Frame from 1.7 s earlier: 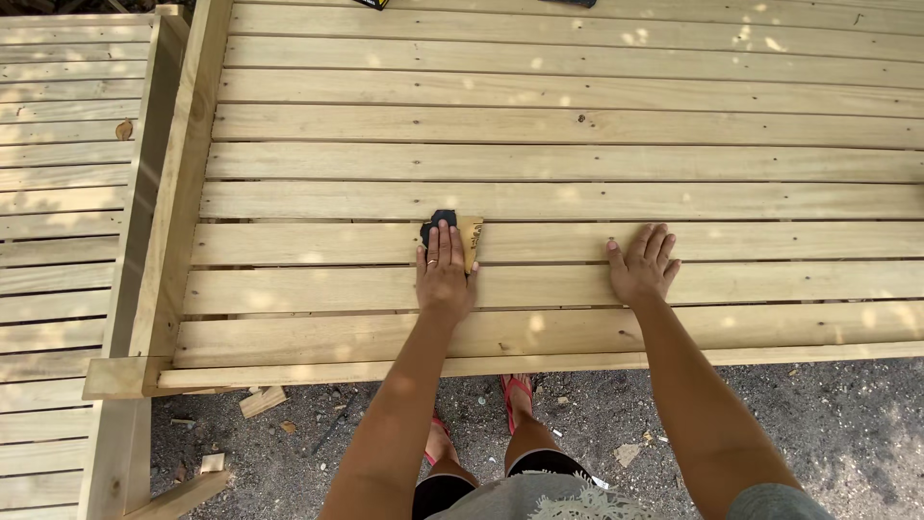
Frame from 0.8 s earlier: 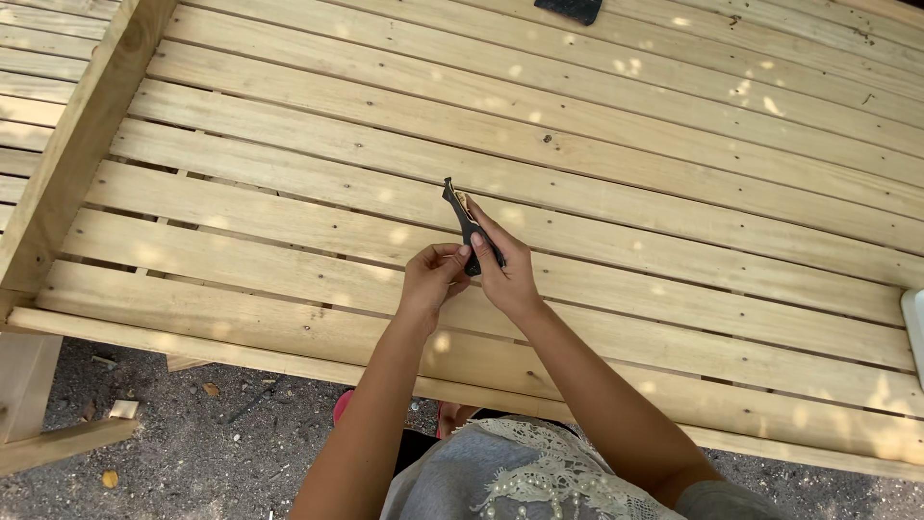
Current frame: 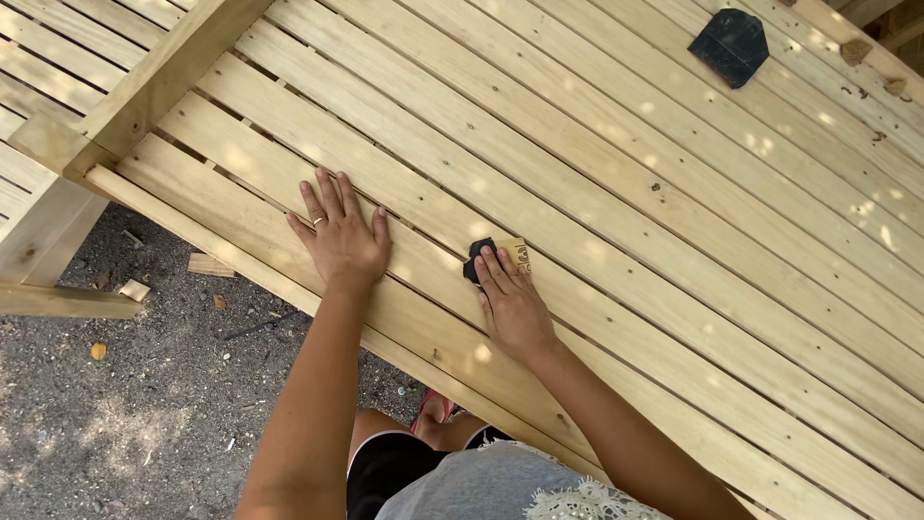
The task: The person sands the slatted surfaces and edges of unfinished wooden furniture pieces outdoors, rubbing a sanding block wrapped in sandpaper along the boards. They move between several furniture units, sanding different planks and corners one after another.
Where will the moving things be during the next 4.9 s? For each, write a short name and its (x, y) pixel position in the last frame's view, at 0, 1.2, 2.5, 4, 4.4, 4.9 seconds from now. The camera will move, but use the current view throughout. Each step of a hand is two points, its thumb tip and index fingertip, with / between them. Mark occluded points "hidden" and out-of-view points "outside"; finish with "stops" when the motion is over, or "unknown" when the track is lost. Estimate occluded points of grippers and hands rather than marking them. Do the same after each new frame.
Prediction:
folded black sandpaper with tan backing: (494, 260) (472, 268) (464, 254) (464, 225) (492, 271) (457, 246)
left hand: (380, 207)/(339, 171) (382, 197)/(339, 159) (406, 207)/(403, 173) (394, 215)/(396, 180) (391, 213)/(390, 175) (379, 200)/(376, 169)
right hand: (476, 289)/(475, 251) (463, 301)/(489, 240) (463, 274)/(466, 232) (467, 259)/(472, 217) (497, 305)/(499, 261) (466, 280)/(464, 236)

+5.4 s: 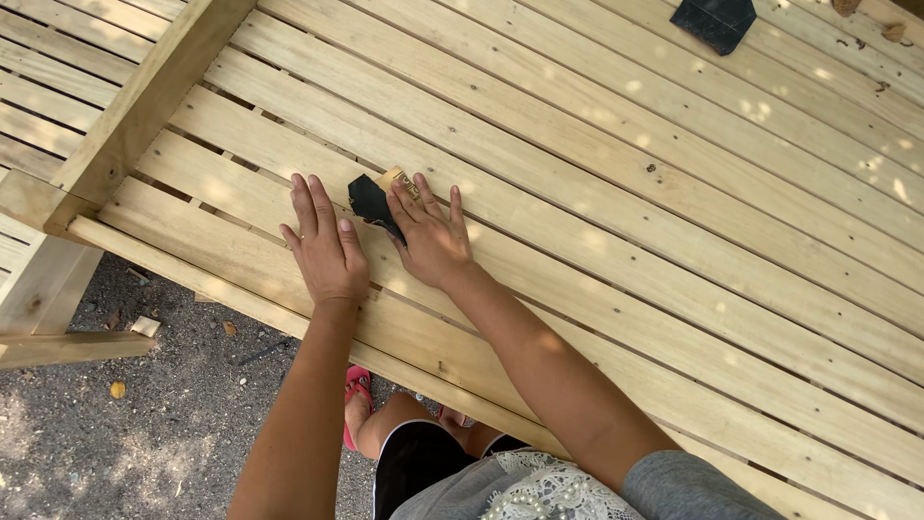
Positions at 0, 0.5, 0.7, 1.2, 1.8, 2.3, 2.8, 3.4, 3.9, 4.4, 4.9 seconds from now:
folded black sandpaper with tan backing: (378, 201) (343, 194) (409, 270) (381, 252) (342, 243) (405, 246) (431, 213) (403, 256) (394, 248) (421, 271) (427, 273)
left hand: (345, 214)/(313, 173) (355, 222)/(310, 179) (350, 217)/(307, 173) (355, 207)/(352, 184) (313, 237)/(289, 208) (386, 247)/(349, 187) (401, 239)/(388, 235) (332, 251)/(331, 238) (329, 253)/(334, 235) (338, 257)/(326, 221) (336, 253)/(324, 222)
right hand: (395, 239)/(394, 196) (359, 229)/(348, 183) (431, 306)/(414, 258) (380, 293)/(373, 246) (334, 276)/(315, 237) (408, 209)/(407, 216) (434, 208)/(429, 208) (397, 302)/(380, 268) (399, 295)/(384, 268) (406, 303)/(387, 280) (415, 305)/(400, 279)

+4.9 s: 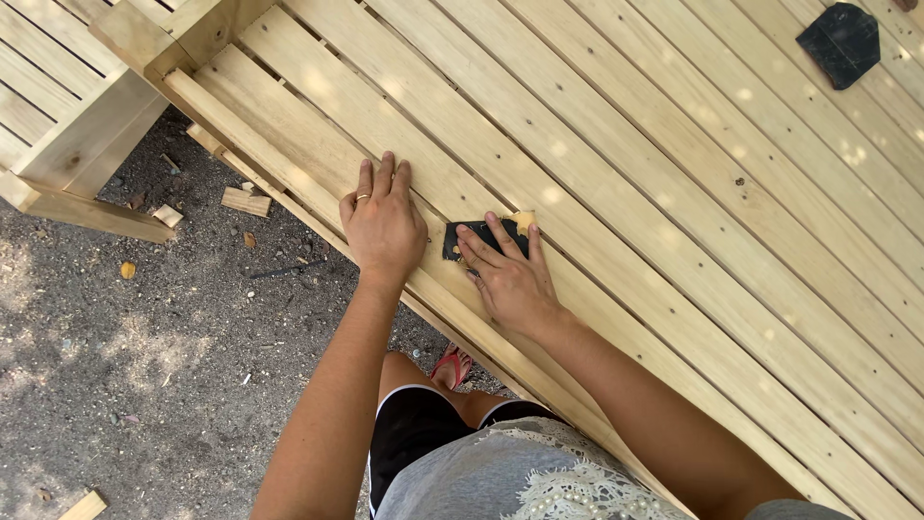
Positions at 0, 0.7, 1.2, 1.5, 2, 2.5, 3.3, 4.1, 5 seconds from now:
folded black sandpaper with tan backing: (485, 240) (520, 288) (539, 315) (499, 277) (481, 271) (474, 264) (488, 356) (521, 397) (537, 422)
left hand: (404, 196)/(399, 161) (408, 192)/(398, 160) (452, 253)/(461, 208) (462, 259)/(487, 215) (454, 268)/(476, 220) (454, 263)/(474, 216) (486, 294)/(510, 260) (512, 321)/(531, 278) (515, 332)/(537, 303)
right hand: (466, 268)/(456, 239) (508, 326)/(487, 306) (530, 363)/(508, 340) (489, 325)/(465, 310) (470, 324)/(450, 312) (447, 312)/(436, 292) (485, 395)/(488, 335) (494, 404)/(511, 359) (528, 421)/(554, 402)

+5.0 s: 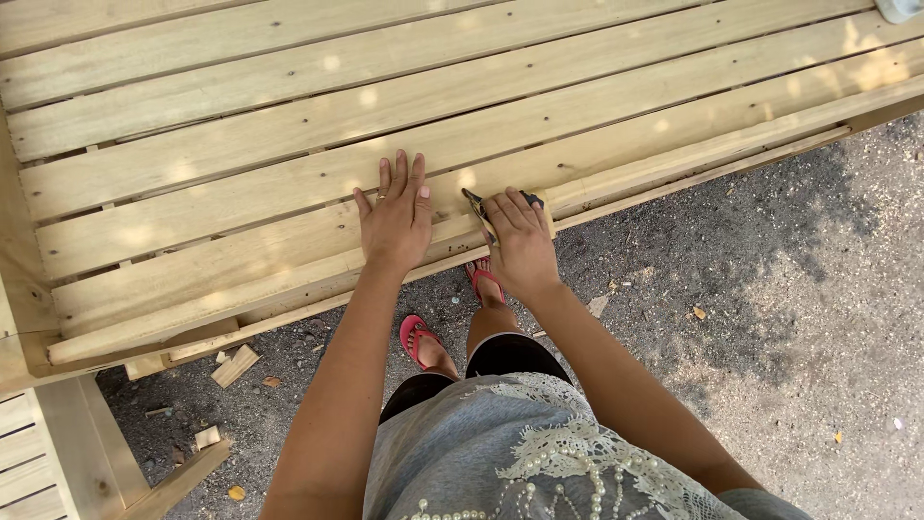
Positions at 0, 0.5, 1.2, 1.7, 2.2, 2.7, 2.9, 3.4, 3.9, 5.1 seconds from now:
folded black sandpaper with tan backing: (508, 214) (530, 203) (498, 213) (531, 194) (590, 180) (615, 190) (686, 162) (696, 170) (546, 217) (247, 255)
left hand: (427, 184)/(419, 153) (427, 194)/(423, 172) (420, 185)/(416, 157) (425, 186)/(415, 160) (399, 178)/(405, 161) (488, 185)/(483, 161) (521, 197)/(515, 170) (571, 186)/(561, 150) (498, 155)/(507, 131) (219, 284)/(180, 259)
right hand: (502, 221)/(503, 191) (521, 219)/(518, 188) (471, 240)/(488, 188) (503, 219)/(517, 173) (560, 190)/(577, 156) (606, 198)/(609, 181) (668, 164)/(673, 152) (680, 171)/(685, 162) (513, 252)/(517, 206) (208, 229)/(205, 237)

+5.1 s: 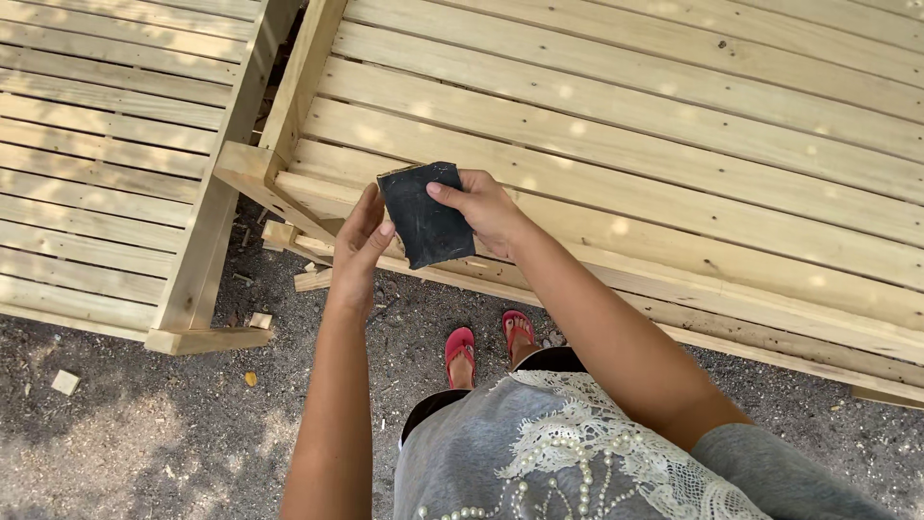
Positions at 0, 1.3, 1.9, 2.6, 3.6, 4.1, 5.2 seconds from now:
folded black sandpaper with tan backing: (426, 215) (278, 184) (289, 187) (302, 150) (400, 9) outside (407, 37)
left hand: (396, 224)/(376, 192) (263, 162)/(246, 188) (283, 169)/(267, 188) (306, 149)/(254, 134) (402, 19)/(382, 12) outside (401, 26)/(394, 26)
right hand: (422, 182)/(411, 187) (391, 158)/(373, 137) (404, 163)/(388, 144) (451, 169)/(433, 151) (416, 40)/(440, 8) (431, 49)/(461, 25) (427, 66)/(457, 40)

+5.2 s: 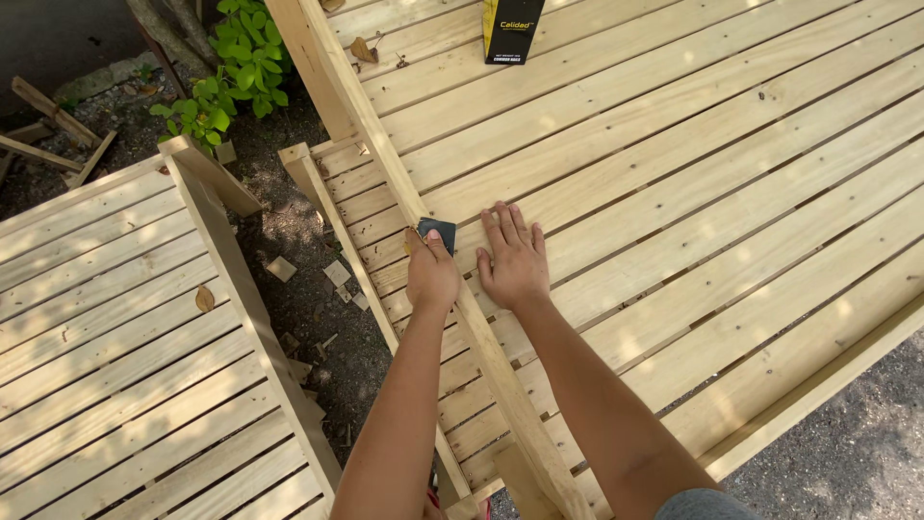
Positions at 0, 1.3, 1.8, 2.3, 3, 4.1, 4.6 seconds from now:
folded black sandpaper with tan backing: (435, 235) (426, 206) (379, 122) (373, 169) (333, 149) (319, 113) (339, 147)
left hand: (433, 234)/(404, 231) (423, 201)/(400, 203) (375, 108)/(360, 119) (364, 166)/(384, 176) (346, 137)/(349, 146) (332, 112)/(320, 110) (339, 129)/(350, 129)
right hand: (482, 249)/(488, 208) (492, 260)/(496, 220) (509, 272)/(514, 234) (426, 144)/(440, 112) (427, 149)/(440, 116) (353, 119)/(357, 117) (374, 104)/(374, 98)

